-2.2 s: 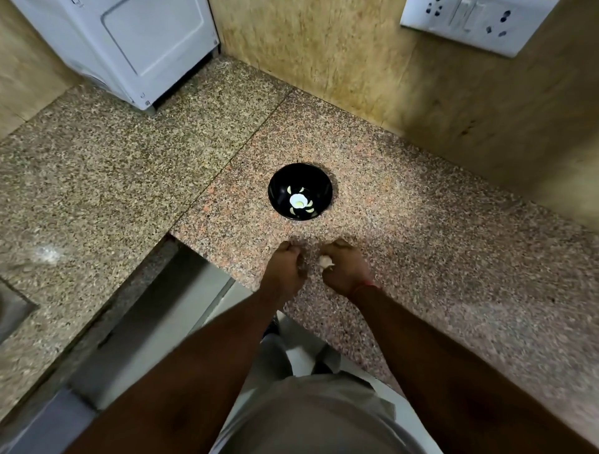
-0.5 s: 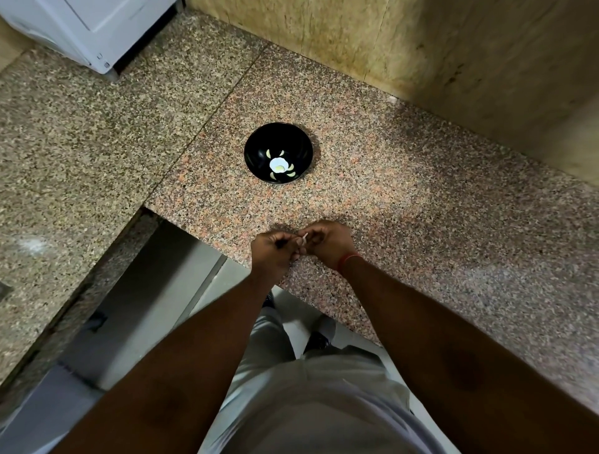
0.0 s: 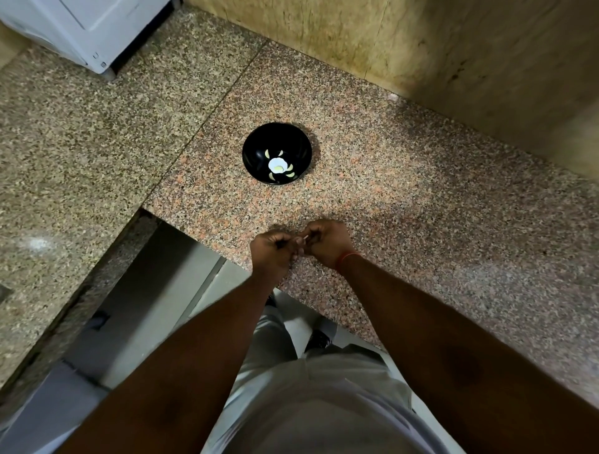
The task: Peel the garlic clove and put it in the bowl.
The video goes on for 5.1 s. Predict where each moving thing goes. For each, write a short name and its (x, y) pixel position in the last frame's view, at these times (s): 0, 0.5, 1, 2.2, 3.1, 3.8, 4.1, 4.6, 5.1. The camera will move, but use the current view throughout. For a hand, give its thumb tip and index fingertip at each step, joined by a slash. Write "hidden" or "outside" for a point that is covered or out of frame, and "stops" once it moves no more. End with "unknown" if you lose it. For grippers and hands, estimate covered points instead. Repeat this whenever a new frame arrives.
partial garlic bulb: (304, 240) (304, 240) (307, 218) (319, 216) stops
small garlic clove: hidden hidden (291, 232) (300, 244) (307, 230) stops
left hand: (299, 241)/(298, 245) (298, 242)/(299, 244) (290, 232)/(290, 232) (296, 241)/(297, 247) (304, 232)/(303, 235) (304, 228)/(307, 232) (304, 226)/(307, 232) (307, 230)/(308, 235) (303, 235)/(305, 239)
right hand: (302, 250)/(302, 244) (302, 250)/(302, 241) (313, 227)/(312, 210) (303, 249)/(300, 250) (311, 236)/(307, 228) (315, 234)/(310, 223) (316, 232)/(308, 225) (314, 236)/(312, 226) (313, 239)/(310, 229)

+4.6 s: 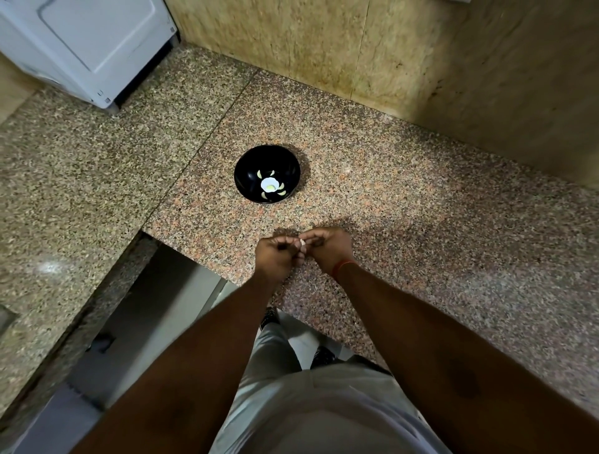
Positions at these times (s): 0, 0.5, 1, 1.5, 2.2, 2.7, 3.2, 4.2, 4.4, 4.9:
small garlic clove: (302, 243) (299, 245) (302, 248) (301, 251) (299, 249) hidden hidden (305, 245) (302, 249) (307, 273)
left hand: (298, 246)/(299, 251) (295, 250)/(297, 255) (297, 249)/(298, 255) (296, 255)/(299, 256) (296, 250)/(296, 254) (293, 254)/(293, 255) (296, 250)/(297, 249) (299, 248)/(301, 251) (296, 251)/(296, 254) (302, 271)/(303, 276)
right hand: (305, 252)/(302, 242) (304, 254)/(301, 245) (307, 252)/(305, 256) (305, 256)/(304, 257) (301, 250)/(303, 257) (299, 254)/(305, 260) (299, 248)/(307, 255) (313, 244)/(312, 252) (315, 242)/(313, 253) (313, 270)/(307, 258)

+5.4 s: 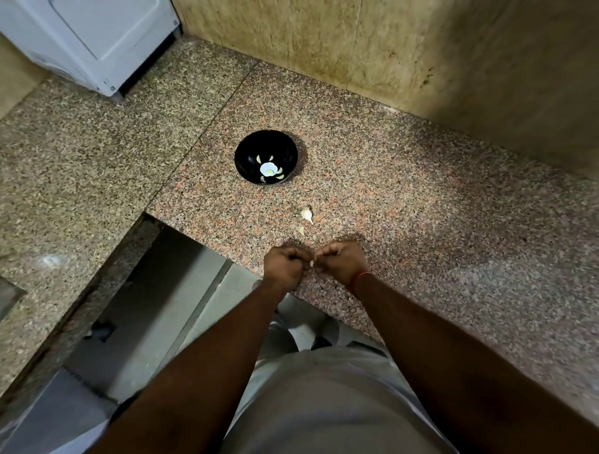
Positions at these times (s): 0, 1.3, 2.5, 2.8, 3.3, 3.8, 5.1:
left hand: (298, 267)/(306, 264) (302, 263)/(302, 275) (304, 267)/(293, 272) (306, 268)/(294, 273) (301, 269)/(304, 270) (307, 263)/(311, 271) (303, 255)/(307, 260)
right hand: (318, 261)/(318, 259) (317, 267)/(314, 273) (319, 263)/(314, 267) (317, 263)/(315, 267) (321, 265)/(315, 265) (324, 265)/(320, 262) (313, 255)/(313, 251)

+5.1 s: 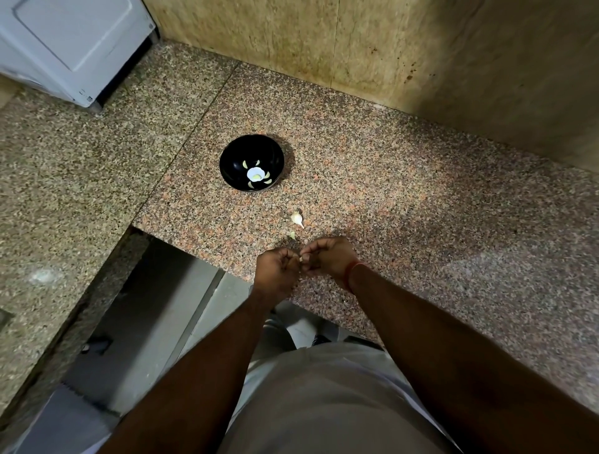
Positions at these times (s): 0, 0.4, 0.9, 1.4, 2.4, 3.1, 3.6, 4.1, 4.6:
small garlic clove: (301, 258) (301, 255) (302, 249) (301, 247) (305, 241) (298, 246) stops
left hand: (295, 261)/(299, 266) (295, 256)/(296, 263) (296, 254)/(299, 259) (297, 252)/(301, 255) (287, 252)/(293, 257) stops
right hand: (305, 260)/(305, 257) (304, 257)/(301, 253) (304, 257)/(300, 245) (305, 254)/(302, 246) (305, 246)/(302, 240) (303, 252)/(301, 246) stops

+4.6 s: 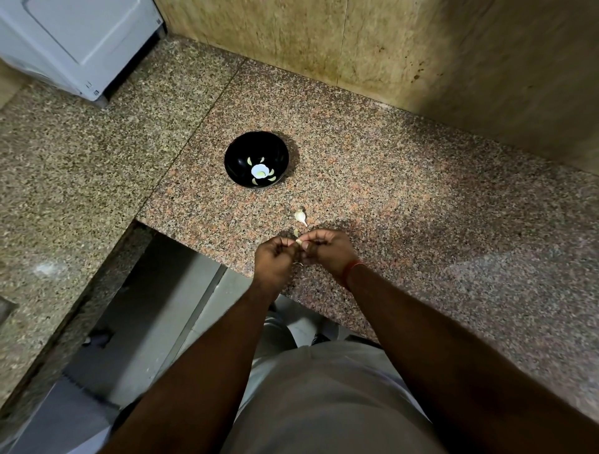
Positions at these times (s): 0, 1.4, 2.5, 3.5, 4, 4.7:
small garlic clove: (299, 242) (299, 241) (302, 245) (315, 248) hidden hidden
papery garlic skin: hidden hidden hidden (295, 255) (287, 264) (279, 271)
left hand: (294, 249)/(298, 251) (295, 248)/(297, 250) (298, 250)/(299, 250) (288, 260)/(292, 260) (284, 269)/(285, 270) (278, 279)/(280, 276)
right hand: (306, 249)/(303, 244) (307, 246)/(301, 244) (308, 248)/(306, 243) (323, 246)/(317, 246) (322, 255)/(316, 255) (308, 270)/(291, 265)

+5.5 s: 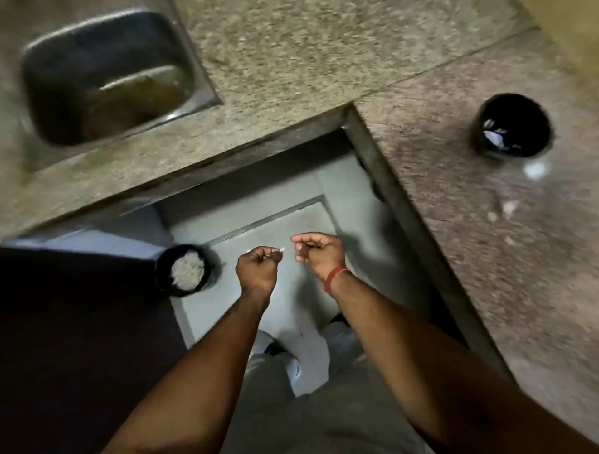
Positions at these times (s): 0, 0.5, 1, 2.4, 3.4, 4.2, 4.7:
papery garlic skin: (282, 250) (172, 278) hidden hidden hidden hidden hidden
left hand: (276, 256)/(277, 256) (173, 283)/(173, 281) (168, 274)/(172, 274) (158, 267)/(163, 266) (483, 233)/(468, 227) (490, 223)/(494, 214) (475, 190)/(476, 174)
right hand: (293, 251)/(287, 244) (185, 276)/(176, 272) (178, 270)/(171, 270) (174, 261)/(170, 249) (478, 236)/(473, 213) (532, 242)/(518, 230) (540, 145)/(543, 126)

